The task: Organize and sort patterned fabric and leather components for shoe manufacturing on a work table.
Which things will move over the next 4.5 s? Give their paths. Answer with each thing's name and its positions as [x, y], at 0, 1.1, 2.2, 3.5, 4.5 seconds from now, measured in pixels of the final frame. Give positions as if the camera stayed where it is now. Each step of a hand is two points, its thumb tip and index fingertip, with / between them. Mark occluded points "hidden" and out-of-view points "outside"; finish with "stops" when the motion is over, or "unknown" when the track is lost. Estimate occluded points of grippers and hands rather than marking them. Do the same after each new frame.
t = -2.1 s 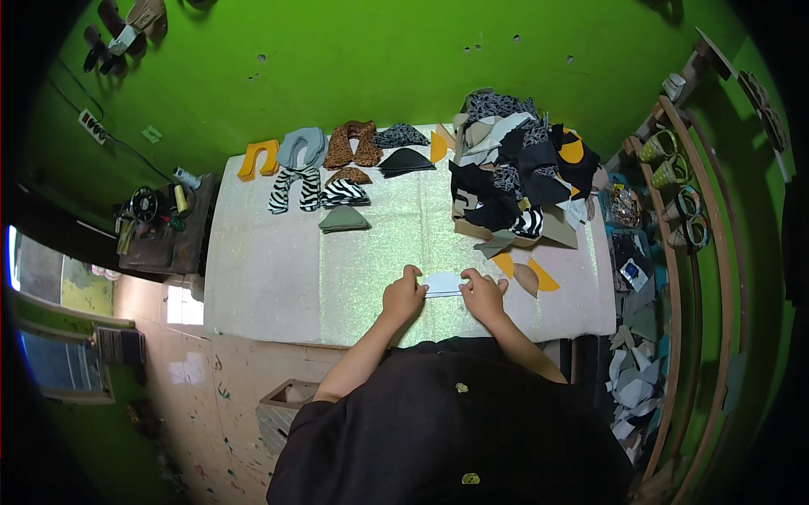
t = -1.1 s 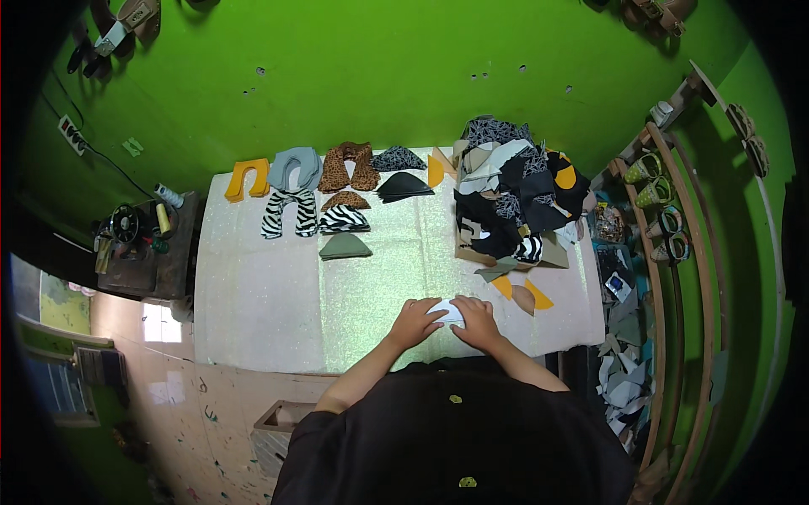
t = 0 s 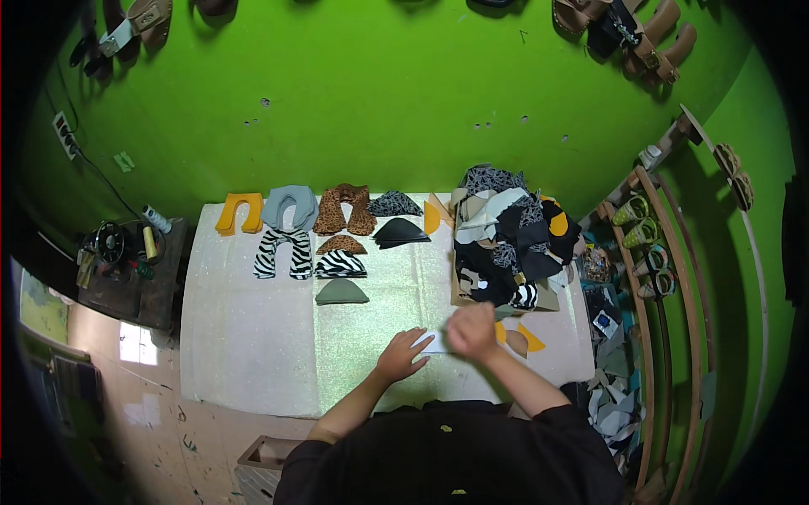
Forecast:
white half-moon piece: [474, 231] [483, 209] [430, 342] stops
left hand: [428, 358]/[433, 338] [375, 327]/[372, 321] [418, 349]/[416, 344] [423, 355]/[424, 333] [427, 357]/[427, 342]
right hand: [453, 325]/[454, 320] [492, 220]/[487, 213] [450, 346]/[453, 349] [438, 353]/[438, 330] [450, 367]/[445, 353]

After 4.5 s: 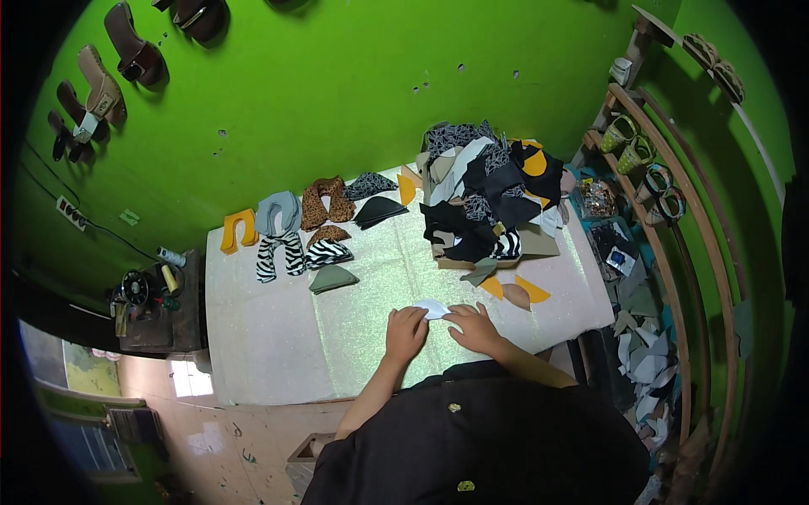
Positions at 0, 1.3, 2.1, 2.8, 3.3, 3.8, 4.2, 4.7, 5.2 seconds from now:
bunch of black fabric pieces: [463, 234] [463, 234] [463, 234] [463, 234] [467, 242] [471, 246] [456, 264] [432, 145] [443, 162]
left hand: [427, 325]/[425, 311] [433, 311]/[429, 300] [445, 292]/[442, 279] [466, 248]/[453, 244] [467, 255]/[459, 259] [472, 262]/[465, 257] [450, 275]/[444, 262] [430, 163]/[426, 162] [462, 213]/[457, 206]
right hand: [452, 331]/[445, 318] [552, 216]/[551, 216] [549, 222]/[549, 223] [456, 212]/[447, 197] [447, 181]/[452, 182] [465, 199]/[452, 179] [476, 217]/[466, 210] [476, 188]/[472, 167] [478, 190]/[472, 165]

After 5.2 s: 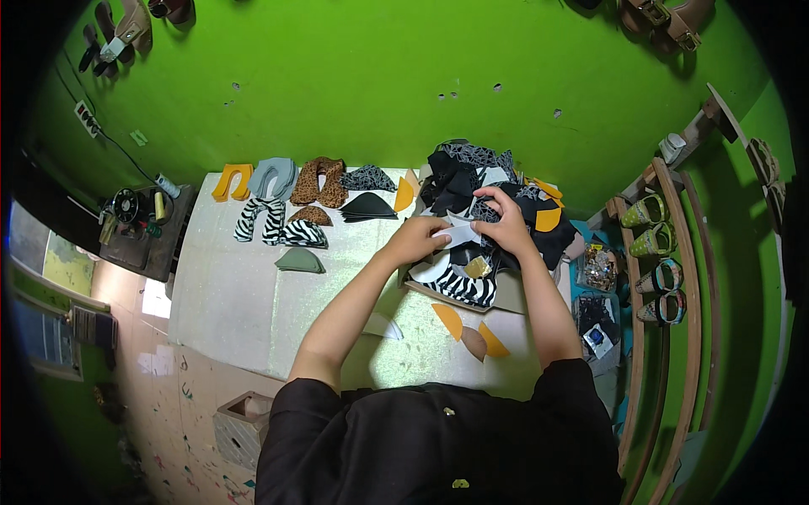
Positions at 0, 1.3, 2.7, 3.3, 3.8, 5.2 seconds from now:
white half-moon piece: [460, 231] [399, 307] [383, 327] [384, 329] [384, 329] hidden
white half-moon piece: [430, 270] [430, 270] [430, 270] [435, 261] [395, 309] [381, 324]
left hand: [448, 242]/[447, 232] [362, 319]/[359, 311] [377, 334]/[381, 316] [378, 333]/[382, 316] [377, 325]/[375, 306] [375, 338]/[369, 315]
right hand: [472, 224]/[476, 195] [414, 316]/[414, 311] [394, 325]/[397, 308] [449, 259]/[453, 255] [396, 309]/[392, 281] [395, 337]/[399, 317]

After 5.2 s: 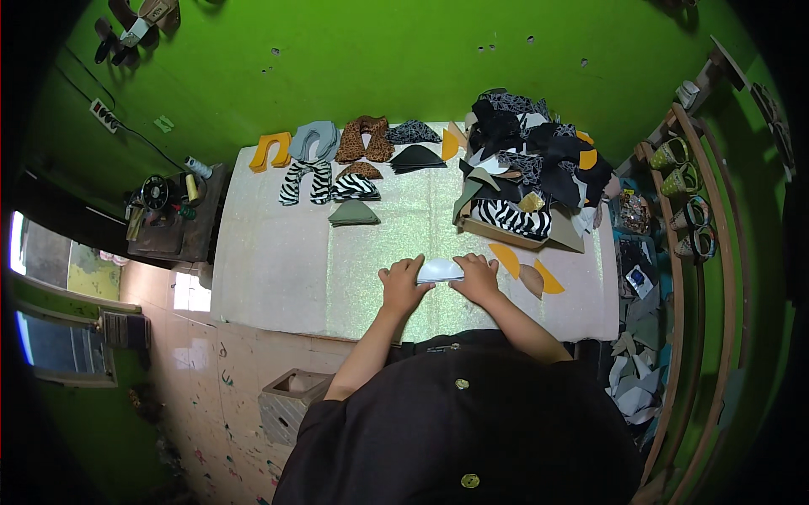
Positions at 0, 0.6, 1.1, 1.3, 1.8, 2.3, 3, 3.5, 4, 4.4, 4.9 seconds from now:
white half-moon piece: [492, 165] [492, 165] [492, 148] [487, 171] [440, 252] [433, 266] [439, 271] [442, 270] [453, 272] hidden hidden
left hand: [433, 286]/[425, 264] [436, 282]/[438, 268] [426, 271]/[426, 260] [428, 264]/[425, 249] [425, 263]/[422, 259] [418, 279]/[412, 278] [431, 291]/[423, 265] [435, 289]/[439, 276] [442, 277]/[447, 262] [453, 255]/[454, 233] [482, 237]/[481, 218]
right hand: [452, 284]/[454, 264] [505, 180]/[500, 172] [503, 158]/[505, 157] [497, 172]/[498, 172] [456, 265]/[460, 263] [453, 274]/[460, 276] [447, 288]/[453, 265] [452, 286]/[449, 272] [490, 187]/[487, 162] [491, 211]/[482, 196] [504, 225]/[497, 212]

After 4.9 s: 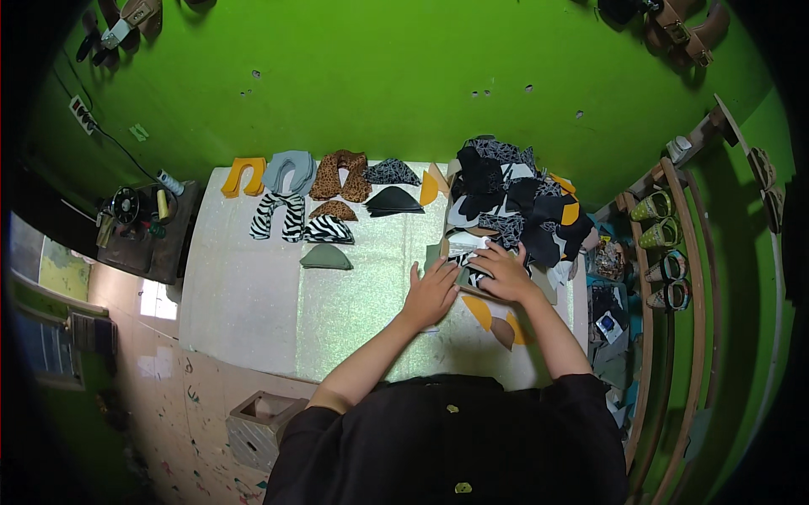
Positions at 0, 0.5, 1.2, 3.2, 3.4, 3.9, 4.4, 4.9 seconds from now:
stack of white half-moon pieces: [431, 328] [431, 328] [431, 328] [431, 328] [431, 328] [431, 328] [413, 338] [420, 357]
white U-shaped pieces: hidden hidden [489, 265] [481, 249] stops
left hand: [457, 290]/[457, 270] [457, 293]/[456, 277] [460, 287]/[460, 258] [465, 274]/[468, 254] [468, 278]/[473, 259] [396, 314]/[388, 301] [399, 331]/[392, 317] [400, 343]/[401, 332]
right hand: [480, 278]/[473, 264] [463, 257]/[460, 244] [506, 273]/[504, 261] [489, 287]/[486, 284] [485, 292]/[484, 288] [441, 323]/[445, 309] [420, 334]/[424, 319] [424, 345]/[422, 332]

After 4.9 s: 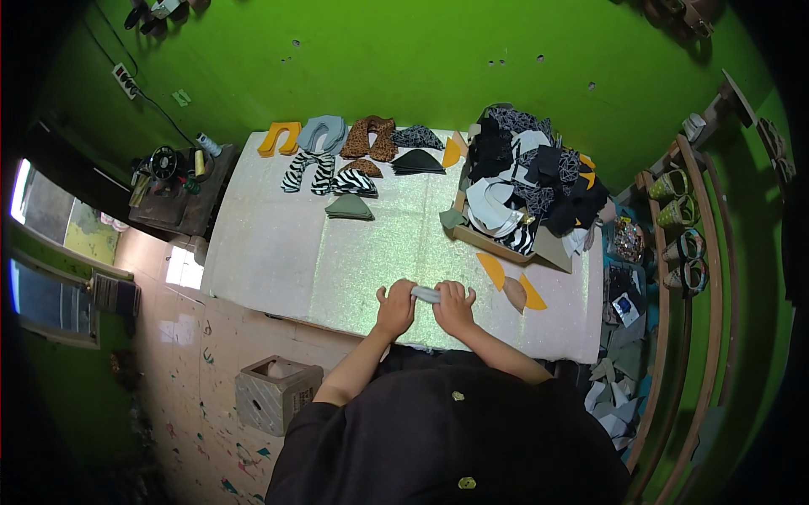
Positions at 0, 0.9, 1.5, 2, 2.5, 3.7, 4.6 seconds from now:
stack of white half-moon pieces: [426, 294] [376, 270] [344, 177] [385, 168] [378, 158] [405, 173] [401, 165]
left hand: [414, 298]/[415, 286] [390, 281]/[378, 263] [377, 208]/[367, 189] [375, 192]/[374, 177] [358, 205]/[358, 194] [422, 206]/[420, 200] [408, 202]/[406, 190]
right hand: [437, 303]/[436, 289] [413, 288]/[423, 283] [403, 209]/[415, 206] [428, 198]/[437, 197] [423, 185]/[435, 184] [442, 202]/[452, 196] [436, 204]/[443, 192]

